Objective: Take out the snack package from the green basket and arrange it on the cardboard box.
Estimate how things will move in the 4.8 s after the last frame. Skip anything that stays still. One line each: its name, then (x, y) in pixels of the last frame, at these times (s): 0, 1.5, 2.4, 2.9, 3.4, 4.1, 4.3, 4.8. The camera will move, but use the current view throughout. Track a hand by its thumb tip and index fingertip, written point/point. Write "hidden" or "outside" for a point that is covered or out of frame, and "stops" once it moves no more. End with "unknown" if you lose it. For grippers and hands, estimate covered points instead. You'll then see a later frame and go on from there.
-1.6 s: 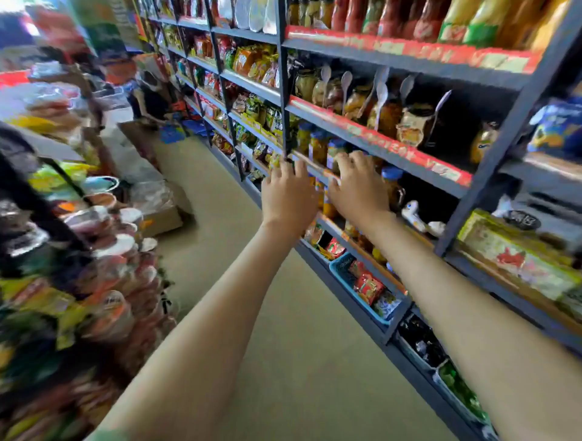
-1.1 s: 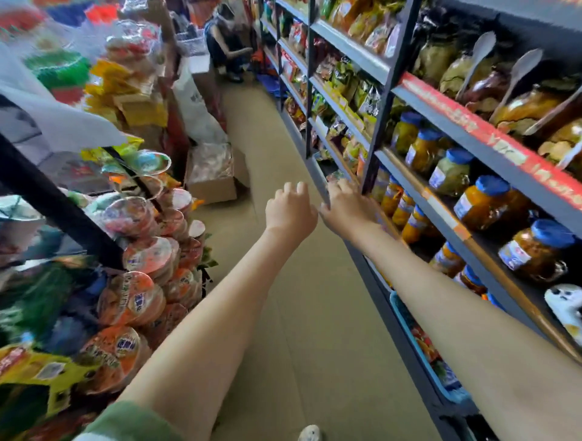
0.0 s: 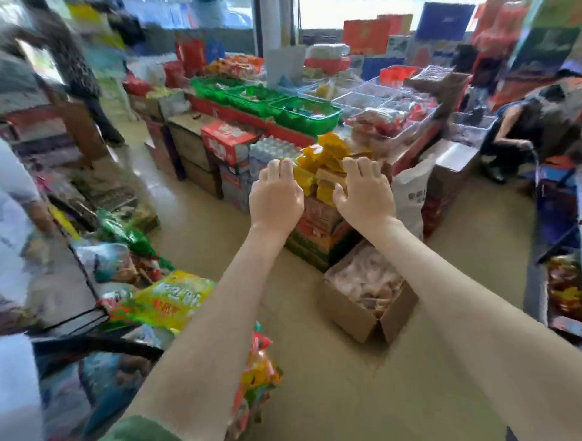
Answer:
small clear-wrapped biscuit pack: hidden hidden hidden hidden (218, 96) (194, 95) (201, 117) (205, 119)
left hand: (291, 193)/(282, 173) (193, 93)/(190, 88) (187, 70)/(188, 65) (194, 80)/(198, 76) (199, 86)/(204, 86) (188, 93)/(193, 86) (184, 102)/(192, 94) (191, 99)/(196, 97)
right hand: (338, 186)/(349, 160) (206, 95)/(209, 93) (198, 71)/(205, 67) (206, 83)/(211, 79) (215, 88)/(216, 85) (191, 86)/(192, 82) (197, 109)/(201, 105) (201, 110)/(207, 107)

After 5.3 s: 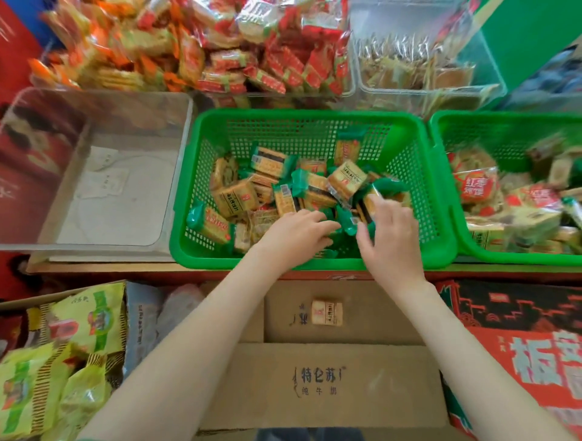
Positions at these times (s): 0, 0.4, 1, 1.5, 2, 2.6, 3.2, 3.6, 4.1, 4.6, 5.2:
small clear-wrapped biscuit pack: (386, 236) (386, 236) (386, 236) (386, 236) (386, 236) (384, 223) (357, 311) (377, 323) stops
green-ended cracker pack: (326, 230) (340, 224) (485, 331) (530, 341) (528, 336) stops
green-ended cracker pack: (371, 205) (379, 198) (507, 323) (541, 332) (543, 335) (543, 335) (543, 335) (543, 335) (543, 335) hidden hidden
green-ended cracker pack: hidden hidden (367, 229) (367, 229) (367, 229) (357, 220) (310, 266) (396, 297) (516, 358) (536, 327) (540, 329)
left hand: (329, 234)/(339, 217) (308, 229)/(342, 215) (475, 336)/(478, 311) (522, 333)/(511, 306) (354, 237)/(362, 209) (326, 226)/(360, 197) (286, 299)/(303, 261) (368, 323)/(393, 293) (489, 361)/(538, 339) (505, 344)/(523, 313) (335, 212)/(344, 175)
right hand: (361, 223)/(370, 198) (386, 221)/(385, 195) (515, 348)/(526, 319) (565, 341)/(569, 315) (414, 237)/(411, 199) (377, 238)/(382, 192) (352, 332)/(358, 286) (408, 329)/(424, 291) (522, 367)/(522, 336) (544, 334)/(575, 310) (384, 212)/(397, 164)

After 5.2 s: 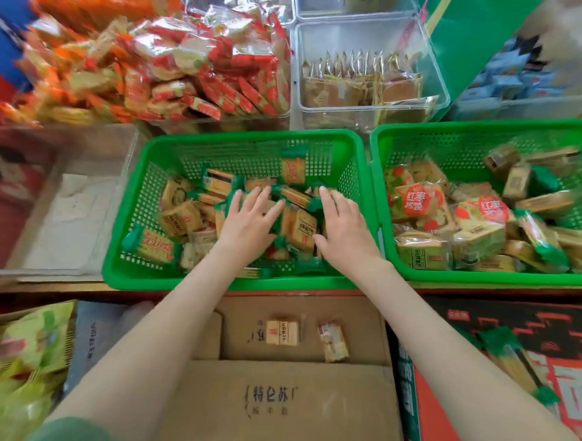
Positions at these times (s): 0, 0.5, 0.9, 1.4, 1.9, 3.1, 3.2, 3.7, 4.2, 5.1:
green-ended cracker pack: (251, 209) (251, 210) (263, 218) (447, 343) (479, 354) (446, 333) (446, 333) (446, 333) (446, 333) hidden
green-ended cracker pack: (320, 196) (316, 192) (312, 189) (531, 319) outside (510, 343) (510, 343) (510, 343) (510, 343) hidden
green-ended cracker pack: (225, 226) (225, 226) (225, 226) (225, 226) (225, 226) (225, 226) (224, 223) (214, 206) (308, 255) (457, 327)
green-ended cracker pack: hidden hidden hidden (253, 211) (253, 211) (253, 211) (253, 211) (248, 206) (347, 254) (518, 335)
left hand: (274, 231)/(281, 194) (249, 222)/(253, 187) (267, 236)/(255, 201) (459, 355)/(430, 311) (499, 374)/(466, 327) (270, 233)/(273, 211) (251, 232)/(251, 201) (219, 231)/(223, 197) (329, 288)/(313, 241) (491, 355)/(458, 318)
right hand: (313, 230)/(322, 183) (297, 201)/(306, 174) (316, 216)/(311, 187) (523, 357)/(520, 323) (562, 415)/(566, 375) (318, 248)/(322, 208) (283, 240)/(284, 194) (241, 219)/(248, 184) (338, 282)/(345, 232) (521, 349)/(529, 321)

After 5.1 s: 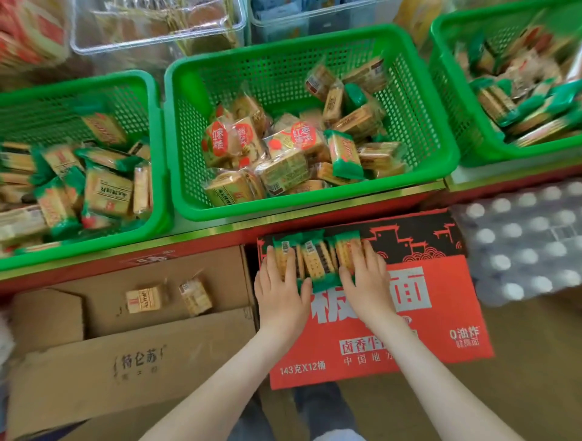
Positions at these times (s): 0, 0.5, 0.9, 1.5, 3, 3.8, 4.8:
green-ended cracker pack: (55, 208) (55, 208) (54, 188) (65, 191) (283, 263) hidden (195, 280)
green-ended cracker pack: hidden hidden (59, 188) (50, 189) (316, 259) stops
small clear-wrapped biscuit pack: (108, 192) (108, 192) (108, 192) (108, 192) (108, 192) (113, 186) (110, 308)
left hand: (308, 275)/(288, 248) (179, 245)/(182, 218) (49, 209)/(47, 178) (54, 223)/(33, 161) (273, 305)/(275, 268) (99, 200)/(98, 164) (69, 328)/(76, 293)
right hand: (344, 264)/(356, 238) (206, 228)/(200, 198) (97, 215)/(79, 164) (80, 225)/(58, 163) (321, 263)/(336, 239) (111, 214)/(104, 155) (101, 328)/(100, 284)

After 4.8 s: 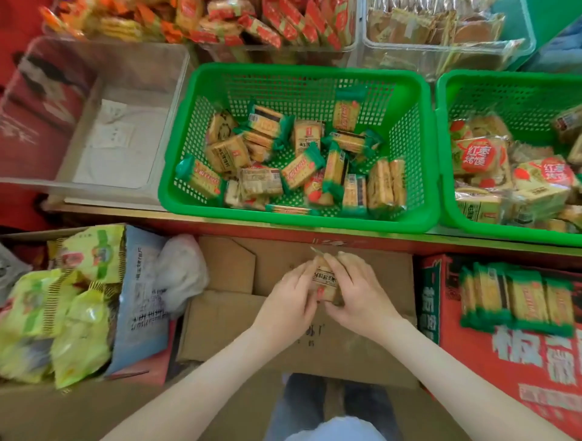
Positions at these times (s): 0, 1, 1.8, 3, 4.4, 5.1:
small clear-wrapped biscuit pack: (326, 281) (335, 308) stops
green-ended cracker pack: (302, 167) (303, 166) (329, 135) (485, 282) hidden hidden
green-ended cracker pack: (334, 169) (330, 164) (370, 124) (563, 297) hidden (563, 302)
small clear-wrapped biscuit pack: (228, 154) (228, 154) (228, 154) hidden hidden (330, 163)
green-ended cracker pack: (348, 142) (348, 142) (348, 142) (348, 142) (339, 150) (355, 181)
left hand: (317, 291)/(316, 261) (286, 172)/(293, 143) (332, 161)/(341, 110) (524, 294)/(495, 254) (235, 158)/(245, 121) (332, 177)/(342, 157)
right hand: (324, 298)/(327, 257) (312, 175)/(332, 136) (361, 159)/(350, 110) (559, 305)/(574, 281) (357, 161)/(342, 127) (359, 182)/(361, 152)

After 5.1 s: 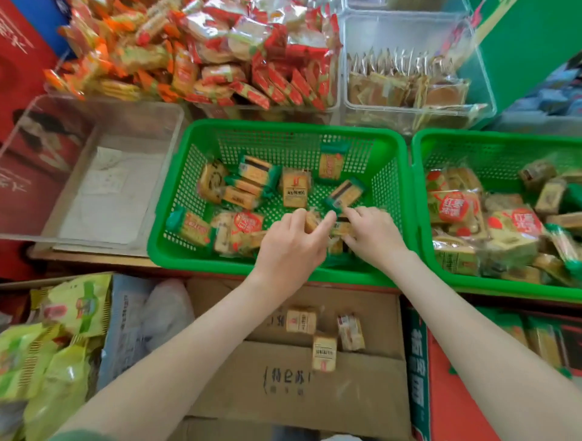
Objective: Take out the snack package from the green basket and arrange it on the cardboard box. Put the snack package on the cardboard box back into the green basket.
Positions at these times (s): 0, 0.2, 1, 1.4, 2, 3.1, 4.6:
small clear-wrapped biscuit pack: (314, 223) (333, 261) (265, 349) (245, 374) stops
small clear-wrapped biscuit pack: (263, 240) (263, 240) (263, 240) (263, 240) (265, 235) (279, 388) (289, 360)
small clear-wrapped biscuit pack: (296, 187) (296, 187) (296, 187) (296, 187) (296, 184) (360, 374) (350, 363)
green-ended cracker pack: (341, 228) (341, 235) (352, 231) (352, 231) (352, 231) (352, 231) (343, 210)
left hand: (317, 235)/(326, 214) (340, 269)/(346, 247) (269, 351)/(266, 331) (230, 225)/(235, 198) (240, 237)/(275, 228) (263, 397)/(271, 379) (268, 206)/(282, 170)
right hand: (344, 232)/(346, 203) (342, 243)/(341, 211) (276, 334)/(266, 309) (267, 219)/(279, 180) (304, 218)/(284, 186) (366, 416)/(345, 379) (341, 219)/(355, 190)

